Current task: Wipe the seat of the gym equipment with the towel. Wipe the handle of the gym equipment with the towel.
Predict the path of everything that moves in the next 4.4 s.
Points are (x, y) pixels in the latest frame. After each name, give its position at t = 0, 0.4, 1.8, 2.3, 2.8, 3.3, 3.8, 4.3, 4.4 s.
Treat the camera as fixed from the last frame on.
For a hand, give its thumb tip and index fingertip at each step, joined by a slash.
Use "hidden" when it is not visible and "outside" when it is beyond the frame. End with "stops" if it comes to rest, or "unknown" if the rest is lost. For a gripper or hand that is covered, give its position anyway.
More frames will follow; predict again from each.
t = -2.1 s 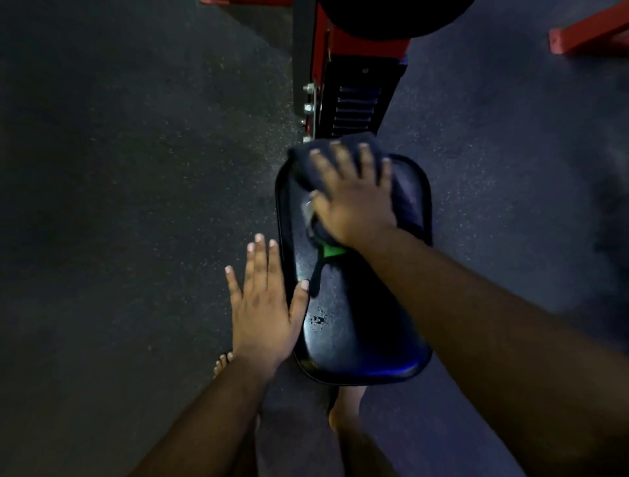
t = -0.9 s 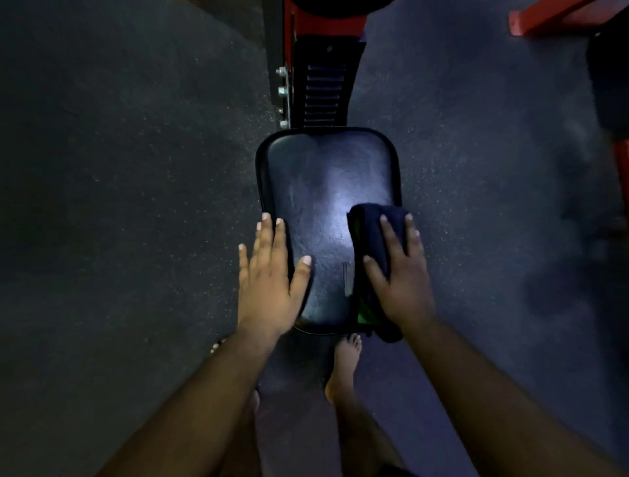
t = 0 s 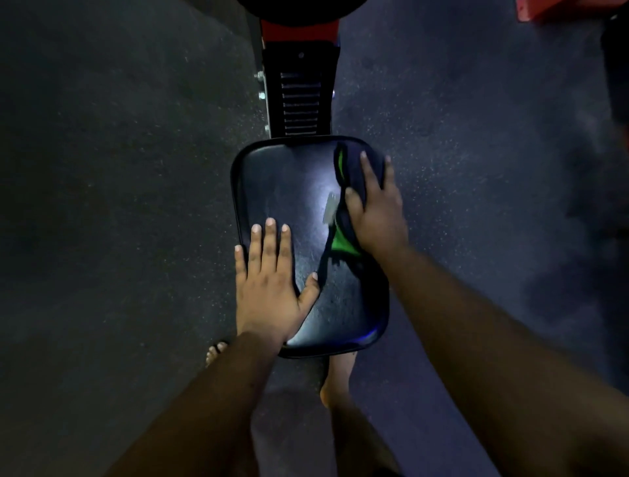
dark gray and green towel: (362, 202) (359, 228) (284, 231) (295, 319) (376, 354) outside hidden hidden hidden
left hand: (310, 273)/(279, 228) (309, 275)/(279, 229) (249, 286)/(219, 248) (233, 290)/(208, 252) (306, 362)/(269, 312) outside unknown
right hand: (349, 190)/(365, 155) (349, 219)/(363, 183) (255, 241)/(246, 198) (269, 358)/(254, 325) (383, 379)/(364, 326) unknown

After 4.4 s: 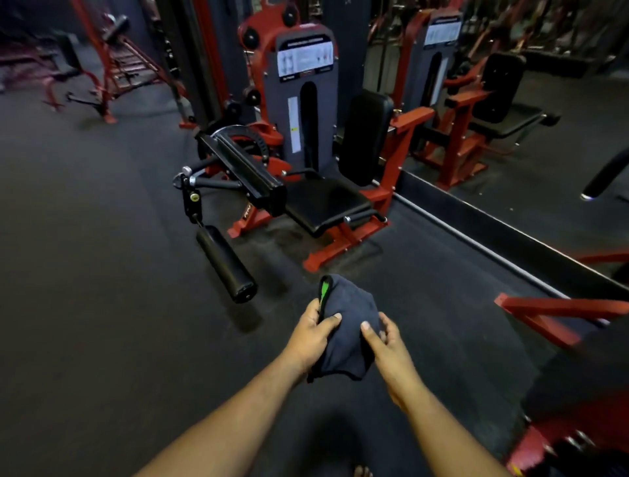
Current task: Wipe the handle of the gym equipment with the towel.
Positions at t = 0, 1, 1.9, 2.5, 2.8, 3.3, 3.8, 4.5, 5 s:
dark gray and green towel: (345, 328) (275, 165) (245, 155) (238, 153) (248, 159) (244, 157) (239, 152) (240, 149) (264, 164)
left hand: (339, 316)/(337, 301) (265, 161)/(261, 161) (256, 157)/(243, 159) (256, 162)/(243, 159) (256, 160)/(244, 158) (256, 163)/(244, 158) (256, 162)/(244, 158) stops
right hand: (363, 324)/(375, 312) (285, 160)/(288, 149) (238, 150)/(235, 142) (233, 144)/(231, 140) (243, 153)/(241, 149) (240, 151)/(237, 148) (228, 155)/(222, 147) (231, 148)/(233, 141) (265, 165)/(260, 165)

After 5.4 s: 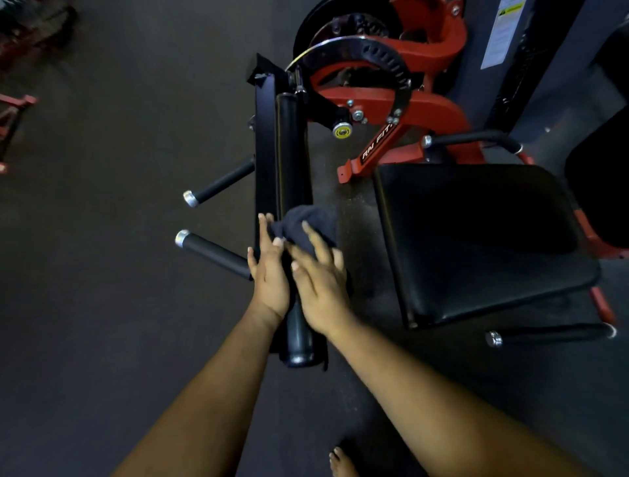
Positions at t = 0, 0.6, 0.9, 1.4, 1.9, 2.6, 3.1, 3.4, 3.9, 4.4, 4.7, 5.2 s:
dark gray and green towel: (310, 241) (261, 457) outside outside (37, 439) (209, 350) (273, 294) (275, 290) (275, 284) (272, 262) (276, 222) (274, 225)
left hand: (278, 239)/(274, 213) (239, 447)/(246, 441) outside outside outside/(49, 411) (197, 346)/(199, 326) (265, 293)/(267, 287) (258, 288)/(262, 280) (257, 266)/(264, 262) (258, 250)/(266, 247) (260, 247)/(271, 247) (256, 248)/(266, 246)
right hand: (294, 264)/(286, 244) outside/(253, 461) outside outside/(104, 473) (38, 417)/(21, 387) (216, 342)/(240, 314) (260, 300)/(271, 279) (263, 297)/(275, 275) (263, 295)/(271, 274) (268, 267)/(271, 249) (270, 222)/(273, 207) (266, 224)/(267, 209)

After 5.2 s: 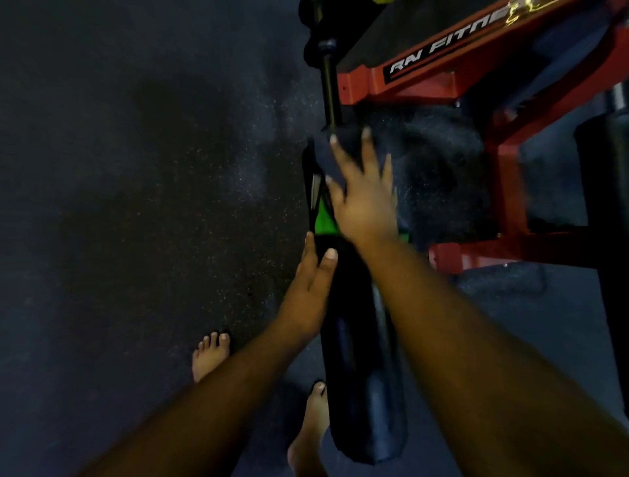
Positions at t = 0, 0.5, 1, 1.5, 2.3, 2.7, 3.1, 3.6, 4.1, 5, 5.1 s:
dark gray and green towel: (352, 183) (364, 226) (371, 299) (372, 305) (384, 409) (361, 238) (357, 199) (367, 247) (380, 337) outside outside
left hand: (336, 249)/(313, 230) (351, 284)/(320, 264) (344, 334)/(318, 299) (354, 360)/(325, 320) (364, 299)/(332, 265) (338, 277)/(322, 258) (349, 287)/(319, 258) (359, 302)/(327, 266) (384, 377)/(339, 311) outside outside
right hand: (327, 178)/(336, 137) (346, 218)/(350, 182) (349, 291)/(355, 254) (355, 295)/(361, 260) (373, 400)/(380, 365) (346, 242)/(345, 203) (339, 184)/(345, 147) (355, 232)/(366, 194) (362, 340)/(368, 303) outside outside

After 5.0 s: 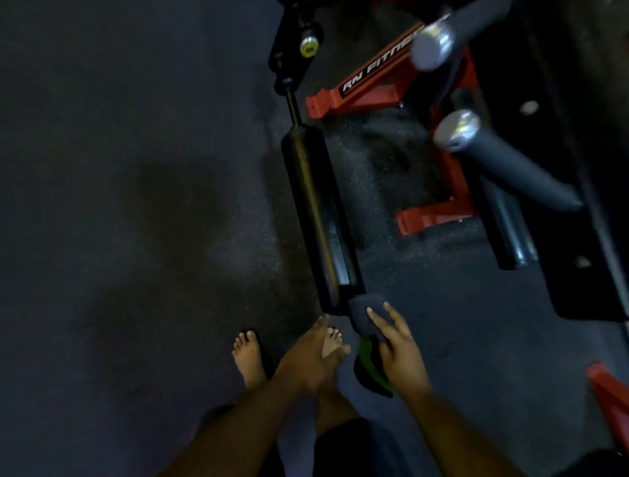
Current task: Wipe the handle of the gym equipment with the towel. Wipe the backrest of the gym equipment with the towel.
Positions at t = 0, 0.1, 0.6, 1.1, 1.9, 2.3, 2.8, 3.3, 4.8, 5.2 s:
dark gray and green towel: (374, 339) (379, 361) outside outside outside (616, 213) (536, 225) (503, 194) (506, 110) (543, 129)
left hand: (347, 345)/(330, 316) (368, 348)/(345, 321) outside/(568, 474) outside outside (611, 201)/(592, 201) (517, 234)/(487, 226) (530, 218)/(494, 211) (521, 142)/(490, 120) (519, 149)/(494, 127)
right hand: (383, 340)/(366, 311) (388, 360)/(379, 325) outside/(601, 438) outside outside outside (520, 241)/(513, 211) (499, 215)/(482, 205) (494, 114)/(486, 95) (527, 127)/(530, 117)

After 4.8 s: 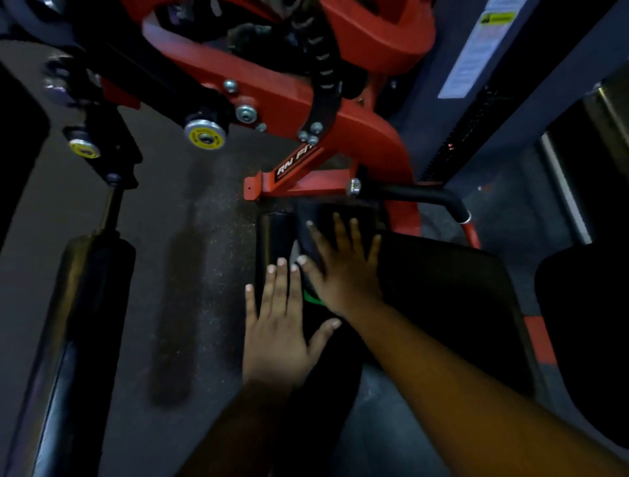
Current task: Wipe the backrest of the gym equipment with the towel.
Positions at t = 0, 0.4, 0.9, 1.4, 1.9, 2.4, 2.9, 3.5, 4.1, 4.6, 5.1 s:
dark gray and green towel: (339, 251) (442, 279) (450, 289) (423, 329) (439, 318) (421, 366) (379, 451) (464, 457) (489, 428) (514, 401) (464, 364)
left hand: (333, 316)/(293, 268) (338, 324)/(313, 277) (339, 323)/(314, 277) (339, 325)/(315, 279) (337, 324)/(314, 277) (338, 327)/(318, 277) (338, 328)/(320, 280) (365, 439)/(384, 378) outside/(370, 413) outside/(366, 415) outside/(365, 410)
right hand: (305, 259)/(313, 224) (411, 273)/(428, 254) (417, 274)/(442, 259) (381, 319)/(410, 290) (393, 313)/(422, 283) (375, 369)/(400, 325) (320, 459)/(359, 399) (426, 431)/(469, 409) (468, 403)/(501, 390) (497, 389)/(512, 371) (443, 362)/(452, 340)

